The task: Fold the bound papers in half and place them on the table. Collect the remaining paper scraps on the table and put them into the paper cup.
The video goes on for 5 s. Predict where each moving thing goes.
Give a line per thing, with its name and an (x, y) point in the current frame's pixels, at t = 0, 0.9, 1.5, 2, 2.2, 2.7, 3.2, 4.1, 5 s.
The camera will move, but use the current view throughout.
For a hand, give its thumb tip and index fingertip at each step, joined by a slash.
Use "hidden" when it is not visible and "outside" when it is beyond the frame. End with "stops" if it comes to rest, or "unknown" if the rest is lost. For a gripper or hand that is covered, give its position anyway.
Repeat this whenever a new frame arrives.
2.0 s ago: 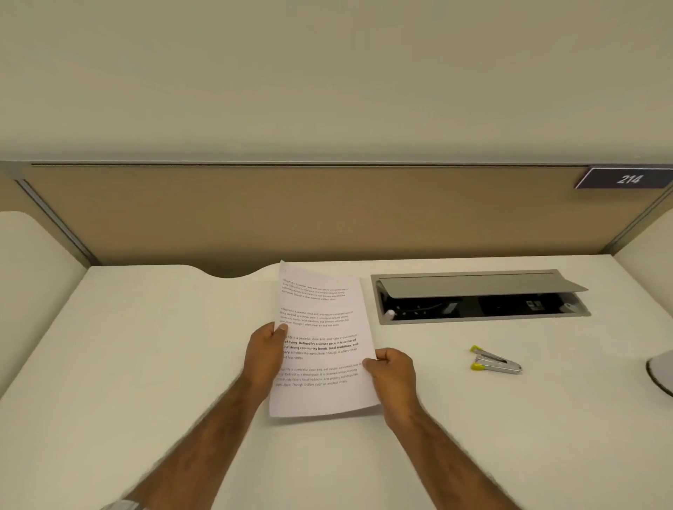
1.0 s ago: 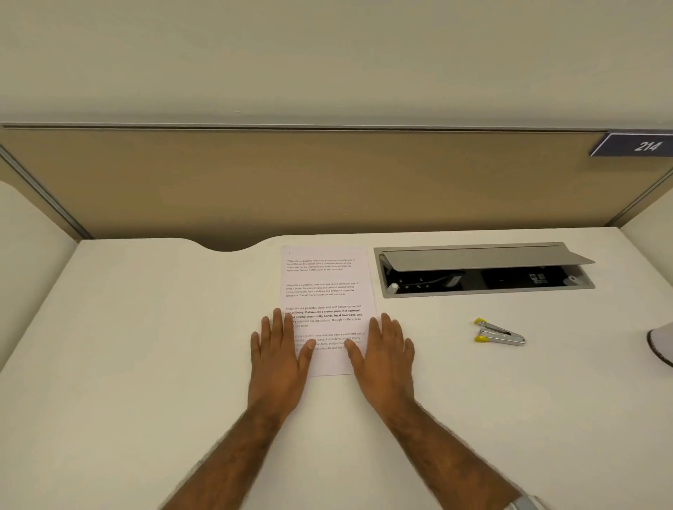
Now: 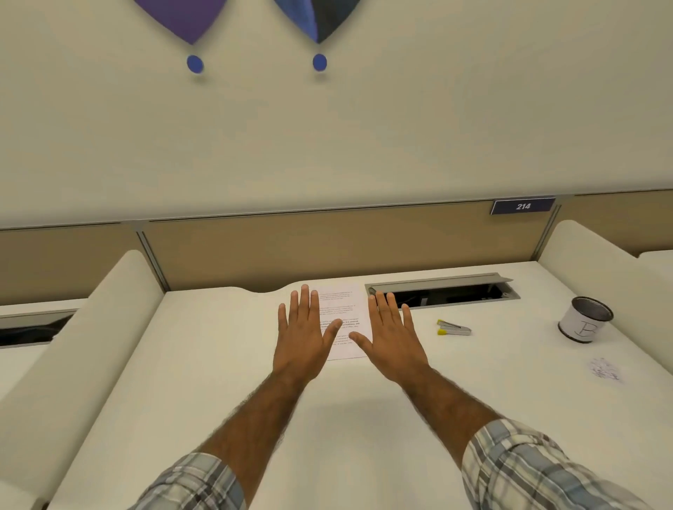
small paper scraps: (605, 369) (605, 369) (605, 369) (605, 369) (605, 369) (593, 368) (597, 372) (590, 373) (587, 367)
left hand: (337, 319)/(312, 290) (532, 326)/(491, 292) (605, 375)/(568, 343) (594, 390)/(562, 357) (597, 389)/(562, 357) (595, 389)/(560, 357) (594, 388)/(559, 357) (582, 384)/(550, 354) (581, 384)/(550, 354)
right hand: (354, 331)/(375, 296) (545, 330)/(562, 296) (639, 384)/(653, 357) (639, 401)/(663, 389) (614, 385)/(633, 370) (606, 367)/(606, 346) (614, 383)/(615, 358) (610, 375)/(588, 353) (595, 374)/(584, 370)

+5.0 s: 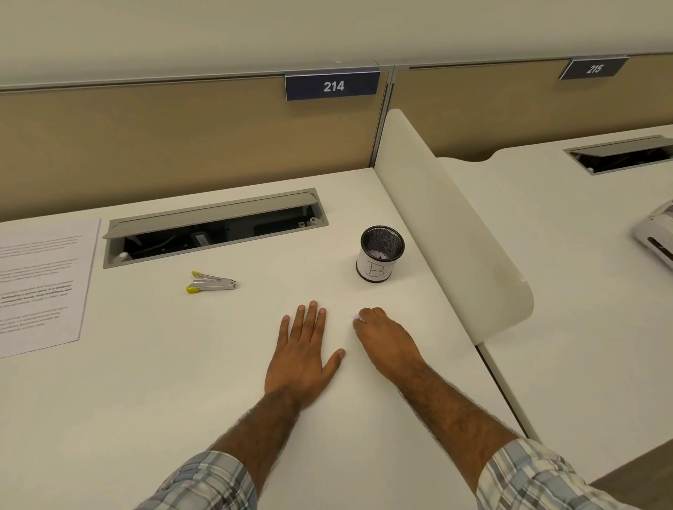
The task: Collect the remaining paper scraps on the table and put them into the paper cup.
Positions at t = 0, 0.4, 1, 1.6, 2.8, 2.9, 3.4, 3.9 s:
right hand: (365, 328)/(361, 320) (367, 323)/(363, 322) (383, 271)/(383, 267) (388, 236)/(382, 237) (391, 232)/(383, 235) (388, 234)/(383, 236) (398, 233)/(381, 232) (394, 233)/(380, 229)

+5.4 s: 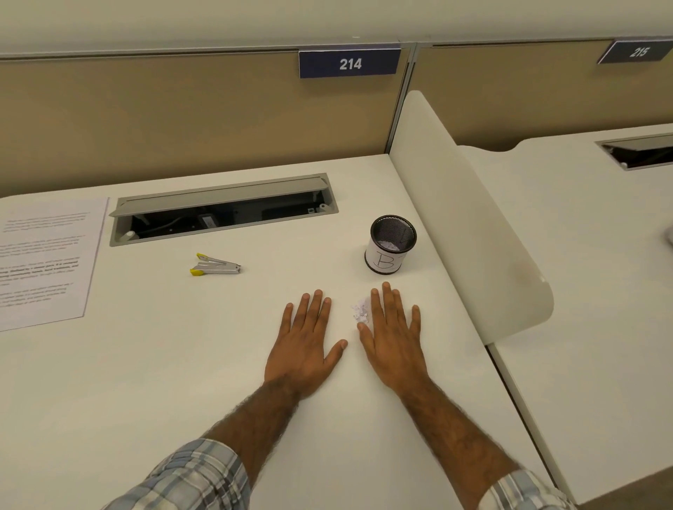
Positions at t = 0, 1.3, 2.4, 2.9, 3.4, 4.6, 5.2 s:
right hand: (366, 322)/(379, 291) (363, 326)/(351, 308) (383, 300)/(382, 295) (406, 223)/(399, 220) (411, 225)/(397, 222) (413, 226)/(398, 221) (396, 224)/(399, 227)

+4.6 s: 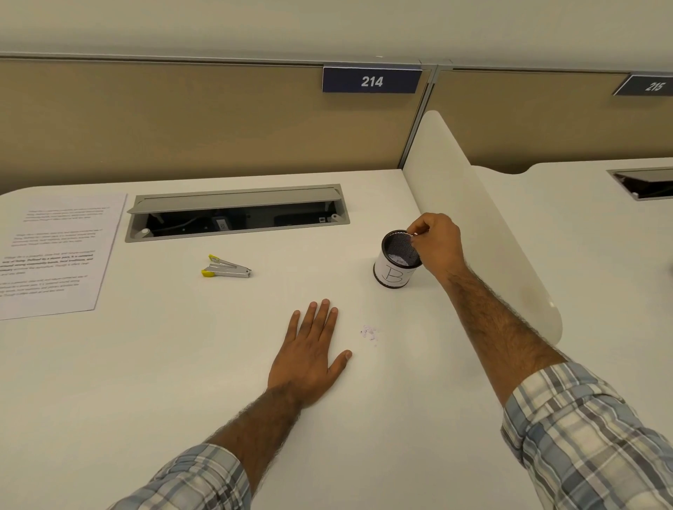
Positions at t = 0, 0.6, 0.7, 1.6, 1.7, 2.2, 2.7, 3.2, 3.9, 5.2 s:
small paper scraps: (370, 335) (370, 335) (370, 335) (370, 335) (370, 335) (366, 330) hidden hidden (379, 328) (405, 250)
right hand: (425, 243)/(410, 236) (408, 239)/(411, 243) (414, 238)/(407, 238) (356, 356)/(382, 322) (354, 357)/(375, 320) (375, 331)/(362, 327) (372, 340)/(359, 329) (376, 341)/(370, 344) (379, 324)/(376, 319) (416, 242)/(405, 242)

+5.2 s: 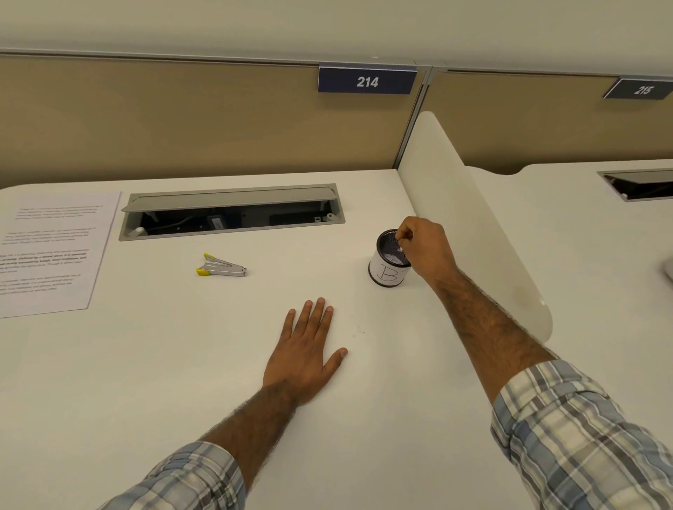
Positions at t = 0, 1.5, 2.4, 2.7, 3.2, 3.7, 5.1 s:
right hand: (411, 242)/(399, 241) (355, 357)/(358, 322) (368, 350)/(388, 317) (355, 371)/(383, 338) (357, 357)/(378, 323) (351, 349)/(372, 316) (411, 243)/(410, 247)

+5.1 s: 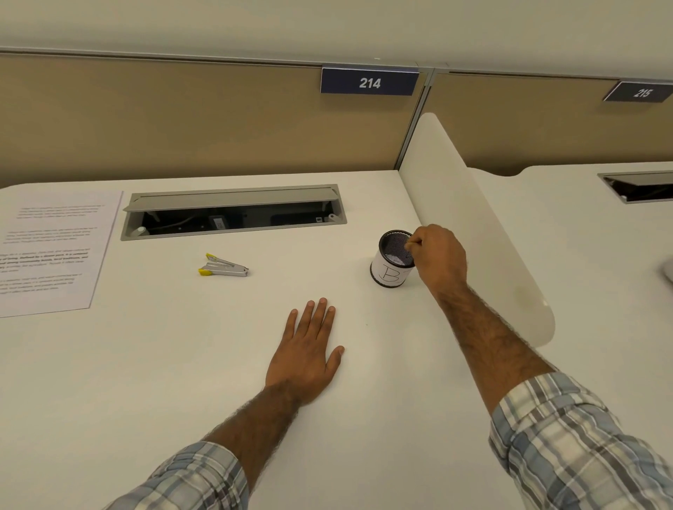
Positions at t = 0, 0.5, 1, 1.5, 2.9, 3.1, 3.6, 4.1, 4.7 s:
right hand: (413, 244)/(412, 248) (386, 327)/(398, 305) (361, 344)/(376, 310) (360, 343)/(372, 309) (360, 349)/(372, 316) (358, 347)/(371, 316) (399, 310)/(390, 296) (419, 246)/(409, 243) (407, 236)/(410, 242)

